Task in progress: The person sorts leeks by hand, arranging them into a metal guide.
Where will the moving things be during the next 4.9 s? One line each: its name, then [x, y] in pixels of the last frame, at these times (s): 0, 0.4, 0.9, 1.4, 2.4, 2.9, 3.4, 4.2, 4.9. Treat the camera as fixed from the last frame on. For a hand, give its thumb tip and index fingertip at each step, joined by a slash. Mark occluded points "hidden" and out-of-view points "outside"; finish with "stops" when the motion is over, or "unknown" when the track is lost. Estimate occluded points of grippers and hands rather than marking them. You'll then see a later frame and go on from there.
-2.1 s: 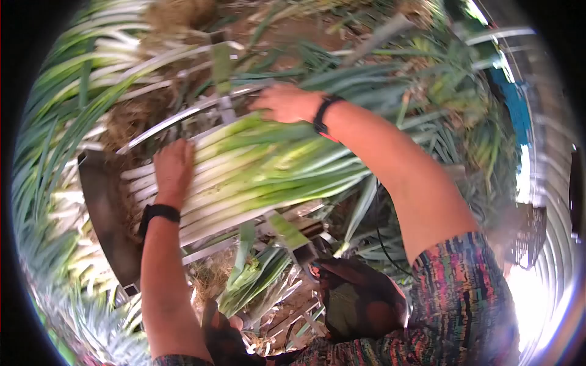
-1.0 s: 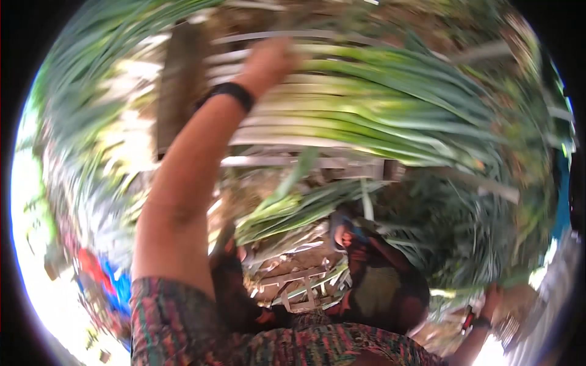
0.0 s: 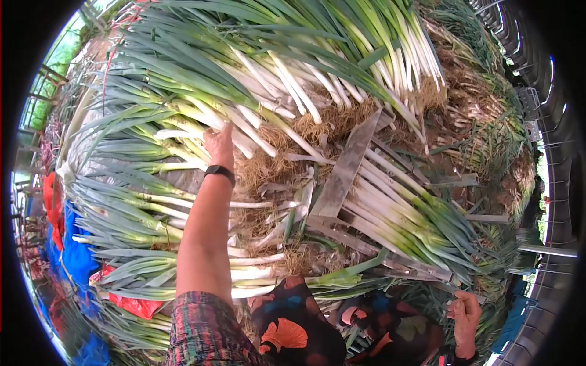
long leek with roots: [197, 112] [200, 116] [204, 163] stops
curved leek with roots: hidden hidden hidden hidden hidden hidden [220, 99] [201, 230] [197, 225]
left hand: [229, 123]/[210, 129] [218, 114]/[217, 116] [229, 211]/[228, 209] [225, 129]/[235, 101] [183, 180]/[179, 169] [235, 110]/[248, 83] [230, 118]/[244, 97] [211, 237]/[217, 228] [201, 227]/[194, 220]
right hand: [459, 301]/[456, 296] [452, 296]/[451, 289] [448, 283]/[447, 278] [452, 286]/[449, 280] [460, 271]/[455, 271] [463, 284]/[459, 283] [465, 281]/[460, 281] [462, 284]/[457, 285] [461, 292]/[457, 289]

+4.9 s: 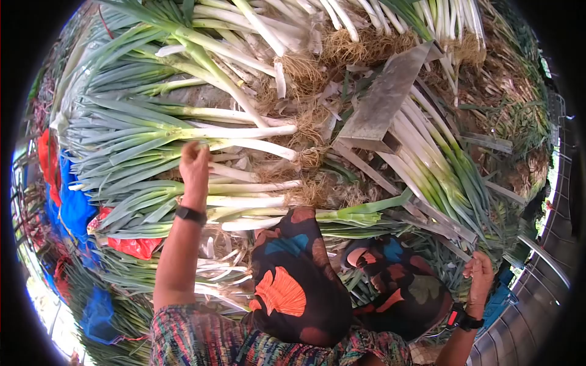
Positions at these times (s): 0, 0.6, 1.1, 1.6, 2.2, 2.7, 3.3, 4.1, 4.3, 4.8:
slender leek with roots: hidden hidden hidden hidden [151, 131] [151, 131] [151, 131] [151, 131] [156, 140] [64, 109]
leek with roots: [188, 134] [188, 134] [188, 134] [188, 134] [188, 134] [188, 134] [202, 171] stops
curved leek with roots: [201, 145] [205, 139] [205, 139] [205, 139] [206, 191] [208, 189] [210, 178] stops
straight leek with roots: [179, 162] [154, 117] [259, 217] [210, 172] [208, 183] stops
left hand: [206, 148]/[198, 140] [172, 117]/[162, 105] [290, 224]/[278, 214] [221, 162]/[217, 155] [227, 204]/[228, 196] [231, 199]/[221, 185] [216, 172]/[211, 164] [195, 151]/[197, 137] [189, 157]/[194, 140] unknown
right hand: [478, 259]/[474, 254] [479, 265]/[474, 259] [450, 290]/[443, 275] [447, 253]/[441, 242] [454, 234]/[447, 226] [461, 230]/[453, 225] [462, 235]/[454, 227] [464, 230]/[456, 223] [471, 232]/[462, 225] [478, 285]/[470, 272]

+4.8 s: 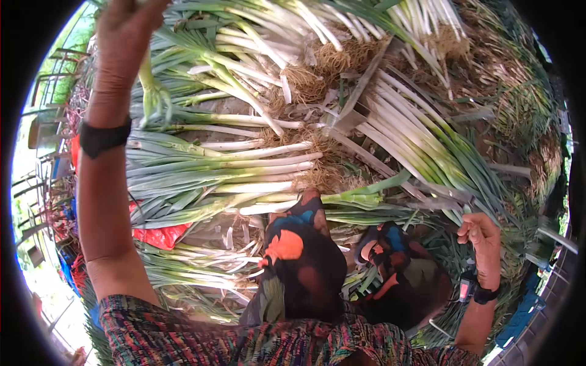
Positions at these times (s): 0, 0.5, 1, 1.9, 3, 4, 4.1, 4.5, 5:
slender leek with roots: [146, 73] hidden hidden outside [465, 329] [507, 155] [491, 141] [460, 141] [439, 121]

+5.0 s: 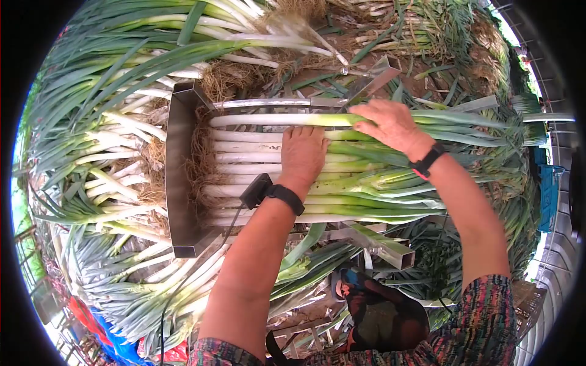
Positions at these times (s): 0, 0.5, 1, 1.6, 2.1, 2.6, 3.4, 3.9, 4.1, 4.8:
left hand: [328, 139]/[322, 131] [329, 142]/[324, 131] [327, 141]/[315, 116] [309, 130]/[297, 112] [213, 269]/[214, 259] [273, 260]/[273, 235] [217, 304]/[221, 307] [140, 235]/[144, 232] [131, 234]/[137, 232] unknown
right hand: [358, 126]/[355, 111] [345, 128]/[338, 117] [350, 126]/[350, 116] [356, 145]/[354, 119] [364, 185]/[357, 165] [357, 193]/[348, 174] [339, 192]/[324, 170] [386, 187]/[383, 152] [400, 204]/[400, 167] outside

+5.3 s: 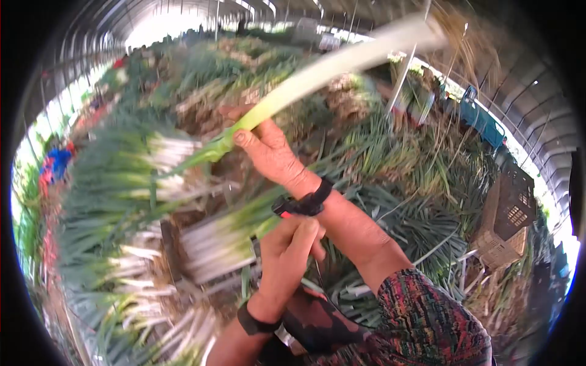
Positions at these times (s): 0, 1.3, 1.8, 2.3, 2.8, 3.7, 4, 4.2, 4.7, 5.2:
long leek with roots: [270, 105] [249, 156] [233, 213] [226, 218] [226, 220] [228, 220] [238, 210] [239, 213] stops
left hand: [310, 224]/[318, 230] [227, 221]/[223, 216] [227, 225]/[224, 225] [225, 228]/[223, 225] [206, 233]/[203, 232] stops
right hand: [234, 134]/[232, 114] [264, 148]/[252, 147] [235, 212]/[224, 208] [222, 220]/[214, 216] [224, 222]/[215, 217] [223, 221]/[215, 219] [245, 209]/[238, 203] [245, 211]/[239, 208] stops

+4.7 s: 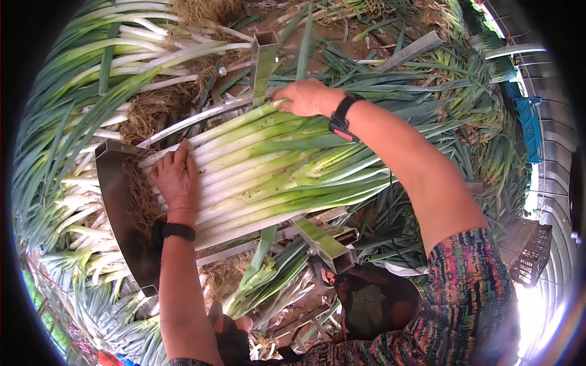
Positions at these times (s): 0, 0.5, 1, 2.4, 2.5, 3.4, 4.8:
long leek with roots: [267, 109] [267, 108] [267, 109] [254, 113] stops
thick leek with roots: [266, 185] [266, 185] [266, 185] [266, 185] [266, 185] [272, 180] [252, 175]
left hand: [189, 155]/[186, 142] [189, 156]/[187, 141] [190, 156]/[186, 144] [211, 200]/[203, 192] [229, 222]/[216, 198] [210, 241]/[200, 220] [184, 233]/[191, 226]
right hand: [281, 111]/[276, 103] [275, 105]/[275, 103] [283, 106]/[281, 104] [282, 143]/[286, 135] [309, 185]/[294, 161] [316, 184]/[304, 169] [316, 207]/[293, 195]

